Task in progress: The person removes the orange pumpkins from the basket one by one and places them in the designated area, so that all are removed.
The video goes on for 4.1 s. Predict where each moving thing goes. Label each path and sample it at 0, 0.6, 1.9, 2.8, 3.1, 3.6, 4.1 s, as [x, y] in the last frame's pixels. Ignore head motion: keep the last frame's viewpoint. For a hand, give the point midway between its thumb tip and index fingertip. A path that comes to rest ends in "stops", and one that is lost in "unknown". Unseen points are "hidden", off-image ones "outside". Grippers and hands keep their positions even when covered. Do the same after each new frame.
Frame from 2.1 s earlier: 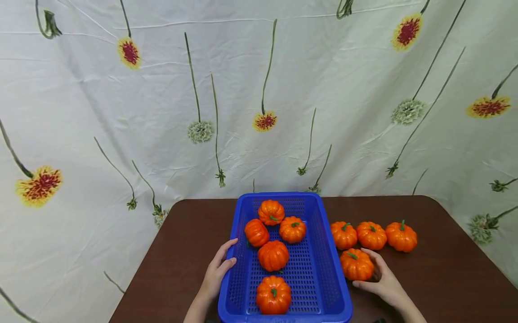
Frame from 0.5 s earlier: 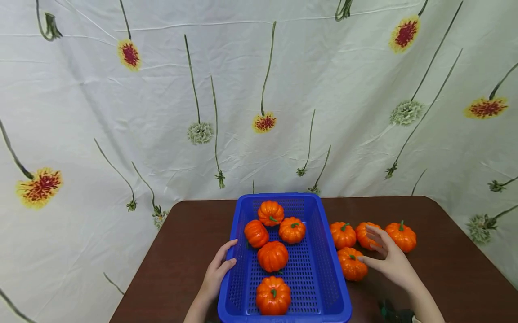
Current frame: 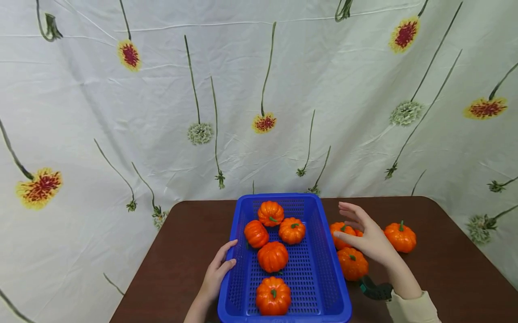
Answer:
right hand: [326, 217] [280, 220] [257, 245] [259, 254] [261, 257] [261, 252] [261, 251]

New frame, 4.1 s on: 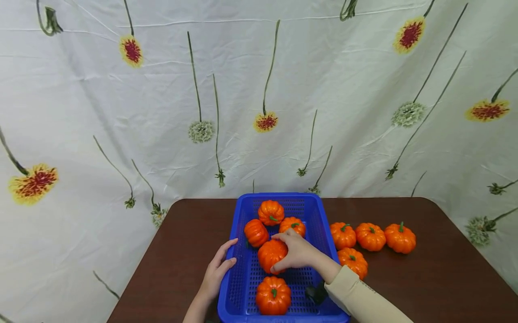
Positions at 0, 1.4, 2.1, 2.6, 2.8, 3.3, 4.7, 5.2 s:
small orange pumpkin: [273, 257] [273, 247] [283, 235] [339, 234] [361, 236] [383, 255] [384, 264] [383, 265]
right hand: [262, 252] [259, 242] [272, 229] [330, 226] [350, 231] [376, 249] [377, 262] [376, 263]

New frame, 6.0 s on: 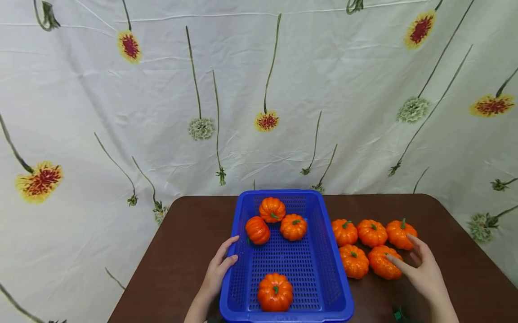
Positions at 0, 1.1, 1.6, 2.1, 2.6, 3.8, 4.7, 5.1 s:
small orange pumpkin: [275, 293] [275, 293] [275, 293] [275, 293] [275, 293] [278, 287] [286, 263] [300, 253]
right hand: [387, 243] [275, 242] [259, 257] [254, 273] [260, 285] [268, 283] [278, 255] [295, 246]

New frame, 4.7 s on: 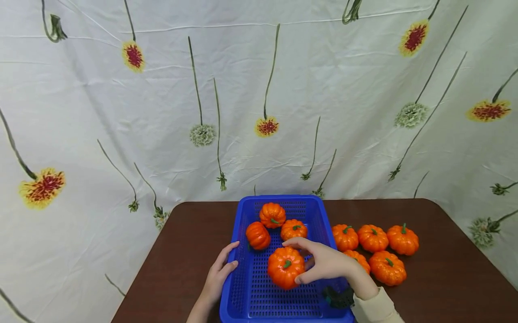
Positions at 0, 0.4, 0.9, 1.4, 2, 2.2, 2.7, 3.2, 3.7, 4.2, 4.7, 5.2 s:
small orange pumpkin: [287, 267] [300, 258] [324, 246] [350, 240] [377, 238] [384, 239] [407, 243] [427, 257] [429, 265] [423, 268] stops
right hand: [278, 260] [295, 250] [320, 240] [346, 236] [373, 233] [379, 234] [405, 242] [425, 257] [426, 263] [420, 266] [419, 266] [423, 256]

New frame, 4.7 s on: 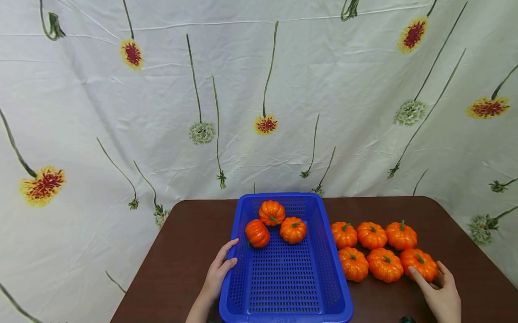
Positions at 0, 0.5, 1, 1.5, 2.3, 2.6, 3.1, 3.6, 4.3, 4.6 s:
right hand: [417, 263] [422, 253] [401, 227] [366, 204] [303, 193] [292, 195] [284, 202] [283, 208] [283, 215] [282, 218]

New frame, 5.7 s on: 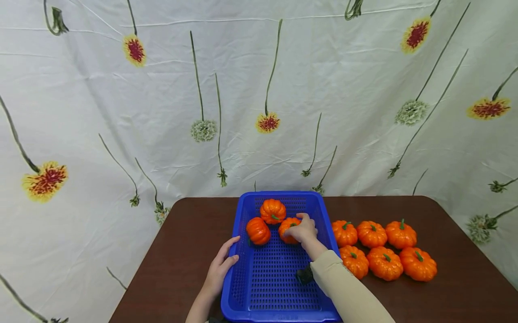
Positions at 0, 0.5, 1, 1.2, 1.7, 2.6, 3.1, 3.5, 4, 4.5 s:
small orange pumpkin: [291, 231] [292, 229] [295, 218] [296, 215] [303, 212] [336, 226] [354, 243] [365, 261] [369, 279] [366, 292]
right hand: [280, 224] [282, 222] [284, 212] [285, 209] [293, 206] [326, 218] [344, 234] [357, 252] [360, 270] [355, 283]

